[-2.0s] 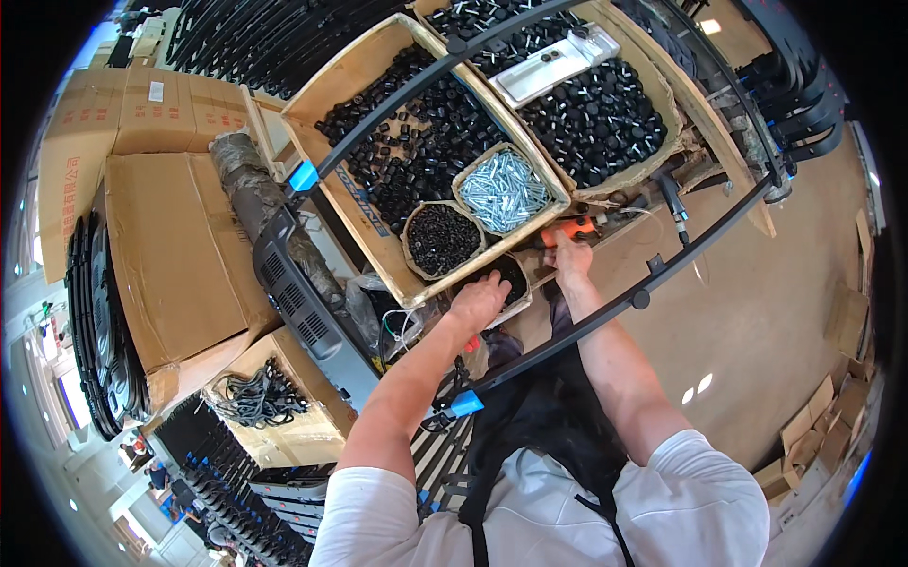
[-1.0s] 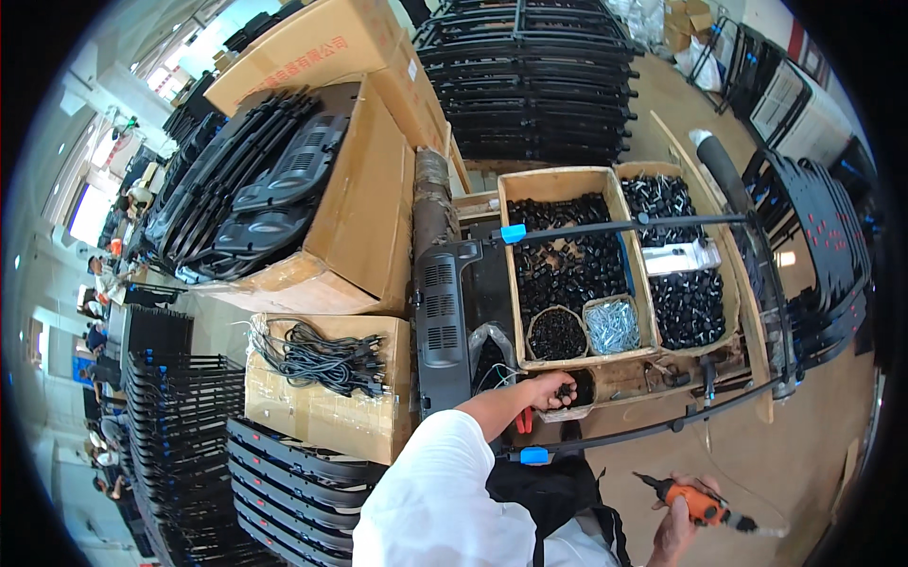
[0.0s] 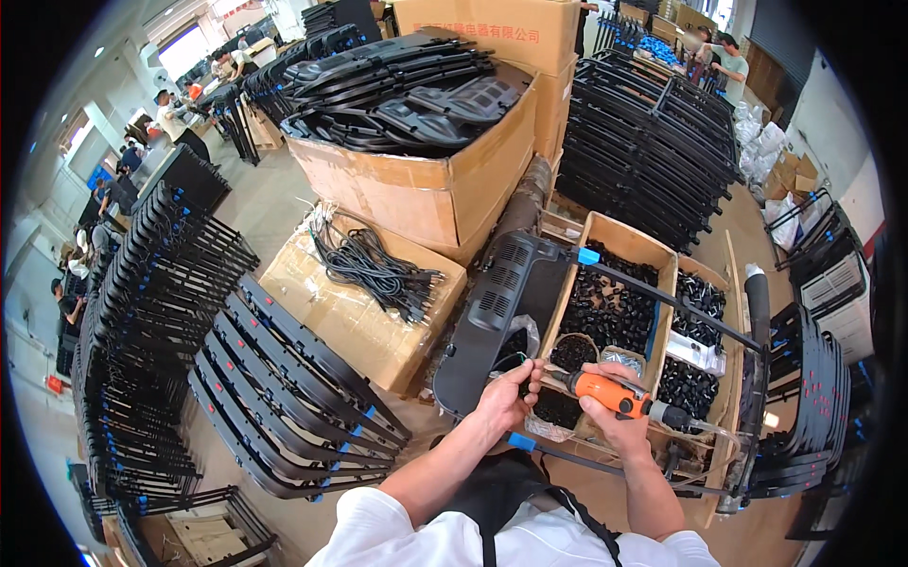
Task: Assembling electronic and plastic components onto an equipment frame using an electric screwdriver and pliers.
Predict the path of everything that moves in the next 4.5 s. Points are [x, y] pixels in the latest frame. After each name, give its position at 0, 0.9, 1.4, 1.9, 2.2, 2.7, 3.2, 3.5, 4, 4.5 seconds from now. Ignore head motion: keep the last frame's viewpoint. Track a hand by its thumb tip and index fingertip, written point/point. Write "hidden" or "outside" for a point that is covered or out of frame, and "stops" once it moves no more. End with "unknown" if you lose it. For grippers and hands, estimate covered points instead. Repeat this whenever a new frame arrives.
orange power screwdriver: [610, 394] [530, 300] [506, 271] [504, 279] [501, 282] [487, 292] [489, 289] [534, 330] [575, 423] [568, 470]
handful of small black screws: [528, 388] [482, 363] hidden hidden hidden hidden [480, 397] [484, 409] [488, 434] [503, 459]
left hand: [532, 362]/[544, 364] [477, 339]/[492, 336] [463, 341]/[457, 332] [466, 345]/[461, 333] [465, 345]/[462, 333] [462, 341]/[460, 332] [479, 375]/[492, 379] [485, 387]/[498, 392] [484, 405]/[497, 419] [498, 429]/[513, 435]
right hand: [584, 403]/[602, 370] [507, 312]/[520, 281] [487, 289]/[491, 262] [485, 296]/[488, 270] [484, 300]/[484, 274] [473, 307]/[470, 287] [475, 306]/[474, 284] [512, 346]/[521, 310] [550, 433]/[566, 396] [541, 477]/[554, 446]

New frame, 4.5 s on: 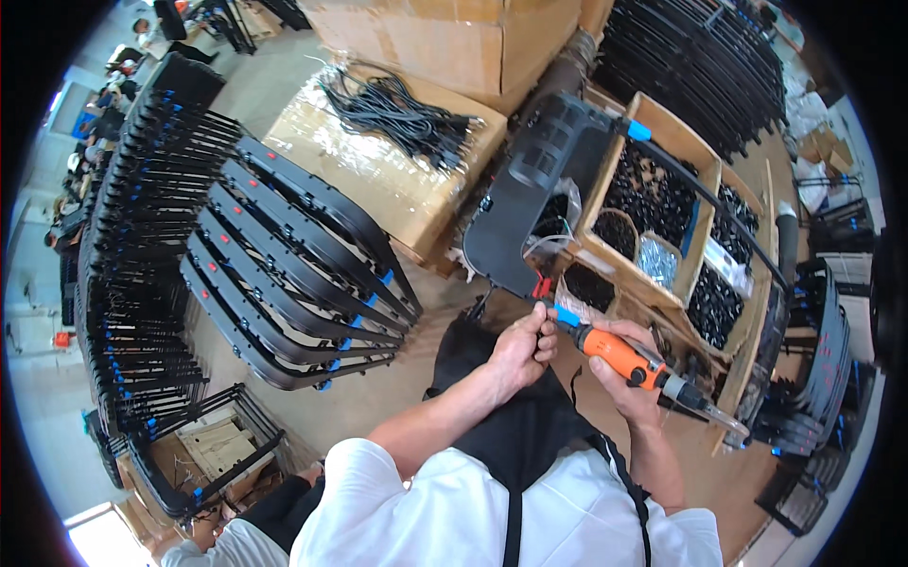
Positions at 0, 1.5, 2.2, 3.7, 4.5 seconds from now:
orange power screwdriver: [624, 359] [568, 321] [583, 317] [551, 320] [527, 300]
handful of small black screws: [541, 339] hidden [498, 332] [502, 321] hidden
left hand: [538, 303]/[553, 312] [462, 255]/[456, 245] [501, 301]/[516, 310] [499, 291]/[513, 297] [491, 305]/[506, 313]
right hand: [593, 363]/[612, 328] [540, 321]/[548, 295] [550, 322]/[562, 288] [521, 327]/[531, 289] [504, 306]/[506, 277]

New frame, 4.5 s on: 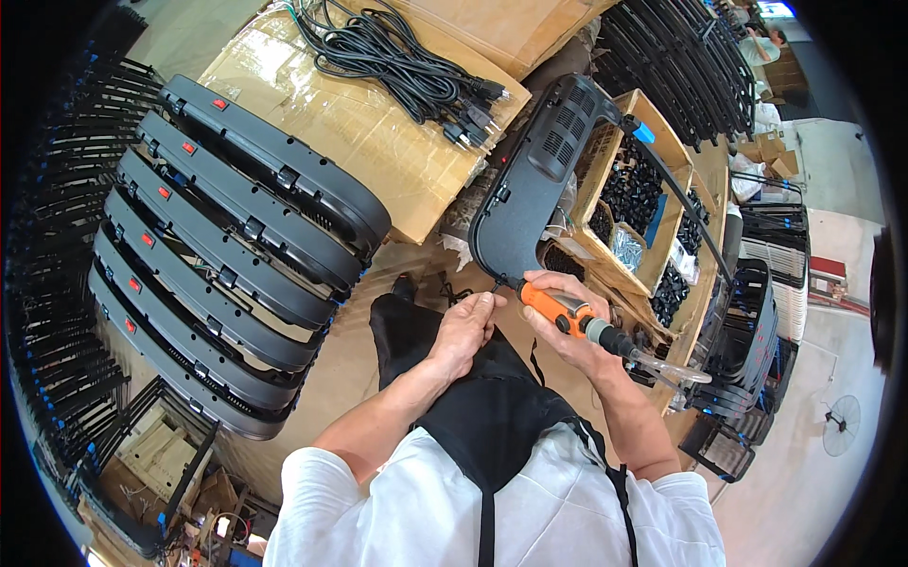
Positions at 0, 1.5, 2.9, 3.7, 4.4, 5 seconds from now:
orange power screwdriver: [560, 310] [589, 302] [547, 226] [683, 207] [683, 116] [669, 112]
handful of small black screws: hidden [499, 290] [485, 284] [576, 209] [618, 194] [611, 185]
left hand: [488, 298]/[503, 306] [486, 247]/[504, 259] [482, 250]/[500, 254] [572, 172]/[583, 182] [618, 171]/[627, 180] [612, 163]/[621, 174]
right hand: [531, 314]/[537, 284] [554, 309]/[564, 267] [516, 235]/[520, 206] [652, 210]/[662, 174] [668, 114]/[670, 100] [652, 113]/[651, 102]

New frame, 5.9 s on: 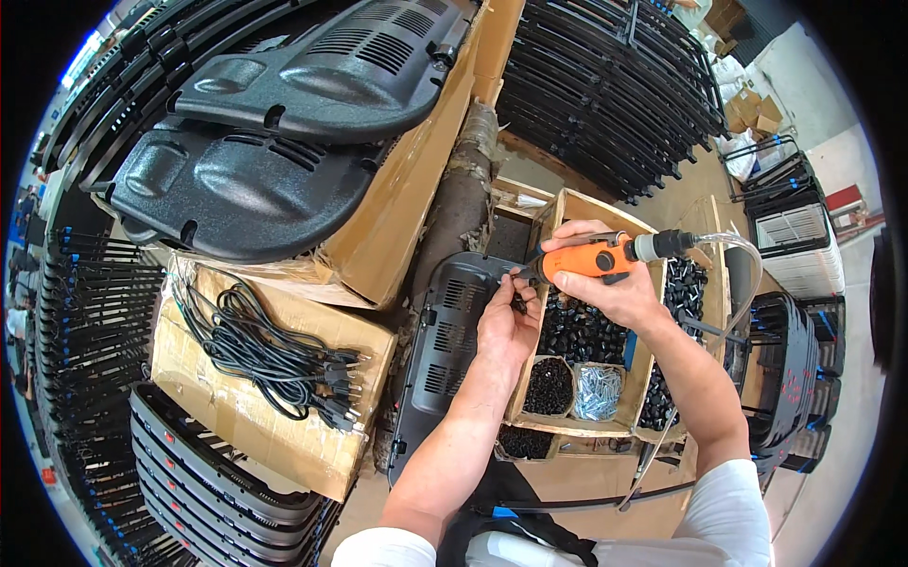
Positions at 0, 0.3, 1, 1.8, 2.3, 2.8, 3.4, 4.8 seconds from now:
orange power screwdriver: [593, 258] [586, 255] [536, 233] [541, 226] [478, 263] [464, 273] [452, 275] [546, 219]
handful of small black screws: [518, 303] [517, 299] [522, 339] [500, 346] [485, 361] [483, 354] [475, 349] [464, 318]
left hand: [503, 276]/[516, 273] [500, 271]/[512, 267] [513, 310]/[531, 305] [491, 318]/[502, 315] [473, 330]/[490, 330] [462, 324]/[484, 325] [454, 321]/[472, 318] [457, 295]/[468, 283]
right hand: [561, 280]/[561, 233] [556, 277]/[556, 229] [509, 255]/[506, 222] [507, 255]/[505, 211] [450, 291]/[445, 247] [442, 302]/[437, 272] [437, 308]/[431, 271] [514, 242]/[512, 208]

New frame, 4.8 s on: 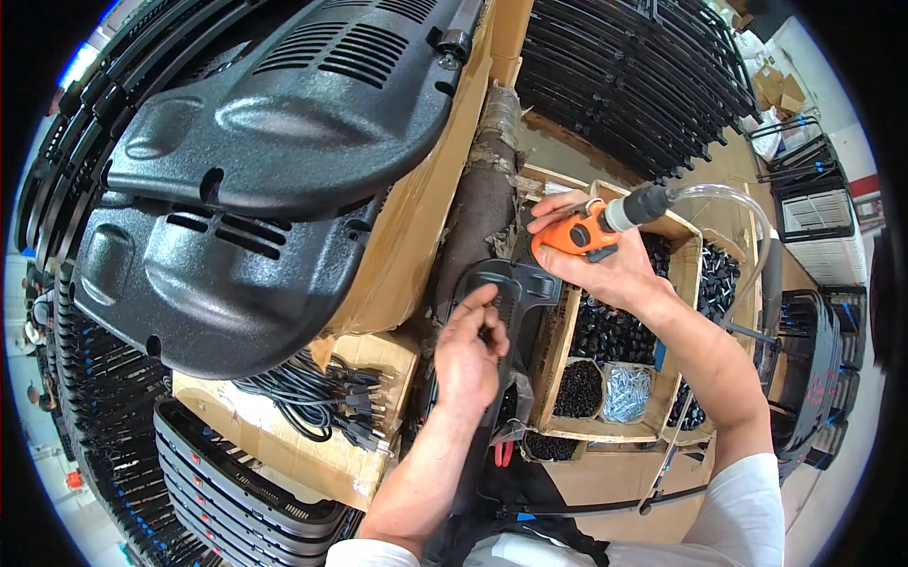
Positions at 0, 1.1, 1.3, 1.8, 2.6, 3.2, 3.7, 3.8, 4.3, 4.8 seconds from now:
orange power screwdriver: [579, 231] [569, 237] [564, 226] [566, 228] [550, 234] [677, 320] outside outside [610, 452] [610, 452]
black metal frame with vented plastic cover: [490, 366] [490, 366] [490, 366] [490, 366] [490, 366] [490, 366] [490, 366] [490, 366] [490, 366] [470, 404]
handful of small black screws: [488, 332] hidden hidden hidden hidden [502, 468] hidden hidden hidden hidden
left hand: [480, 308]/[492, 293] [584, 224]/[559, 215] [583, 224]/[552, 214] [582, 221]/[554, 215] [521, 246]/[520, 249] [498, 445]/[511, 451] [568, 451]/[560, 445] [563, 486]/[544, 474] [556, 493]/[528, 492] [575, 511]/[560, 509]
right hand: [543, 259]/[541, 217] [521, 253]/[530, 224] [518, 248]/[525, 225] [517, 251]/[524, 225] [517, 257]/[523, 234] [598, 310]/[605, 255] outside outside/[660, 563] [608, 442]/[596, 437] [701, 295]/[703, 277]

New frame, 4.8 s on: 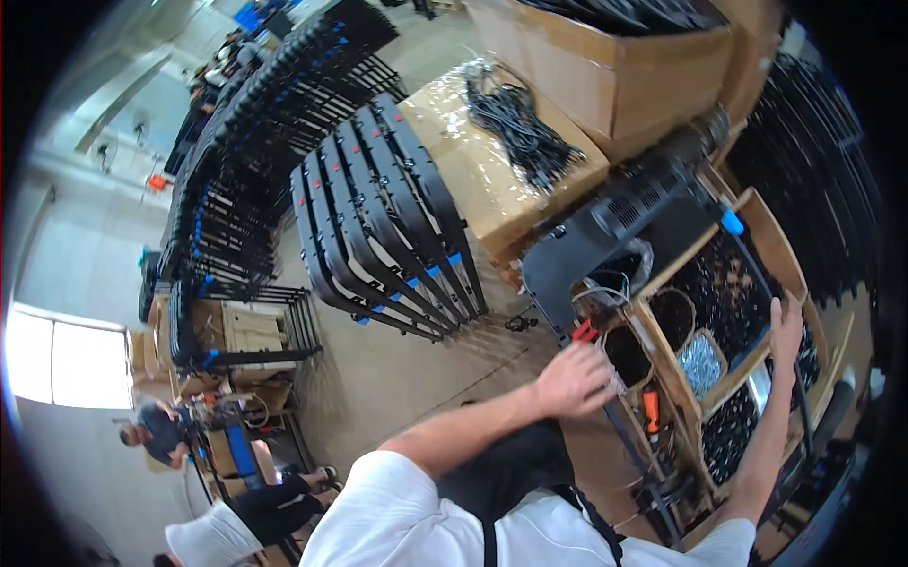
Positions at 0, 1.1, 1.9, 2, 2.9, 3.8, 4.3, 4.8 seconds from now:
black metal frame with vented plastic cover: [613, 227] [317, 133] [367, 262] [388, 251] [437, 180] stops
bare black metal frame with blue clips: hidden hidden hidden hidden outside outside outside [711, 437]
left hand: [616, 396]/[606, 384] [262, 314]/[278, 297] [336, 224]/[336, 215] [354, 209]/[355, 199] [407, 313]/[422, 312] outside outside [605, 284]/[598, 286]
right hand: [794, 315]/[800, 312] outside [408, 364]/[416, 356] [425, 363]/[435, 357] [616, 542]/[613, 542] outside [553, 552]/[558, 534] outside

